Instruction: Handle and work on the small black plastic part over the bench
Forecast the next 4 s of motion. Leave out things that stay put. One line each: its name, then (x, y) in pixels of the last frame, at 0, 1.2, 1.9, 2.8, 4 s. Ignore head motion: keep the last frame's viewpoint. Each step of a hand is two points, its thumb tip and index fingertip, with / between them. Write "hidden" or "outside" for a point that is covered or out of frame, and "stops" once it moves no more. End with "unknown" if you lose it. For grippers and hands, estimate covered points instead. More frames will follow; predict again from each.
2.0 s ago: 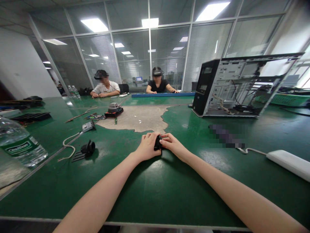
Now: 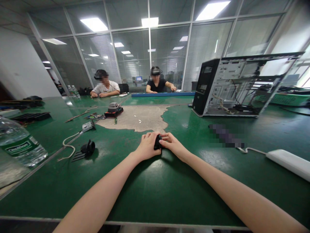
right hand: (160, 141)/(161, 138) (165, 139)/(167, 135) (160, 142)/(161, 139) (160, 142)/(160, 139) (159, 140)/(158, 139)

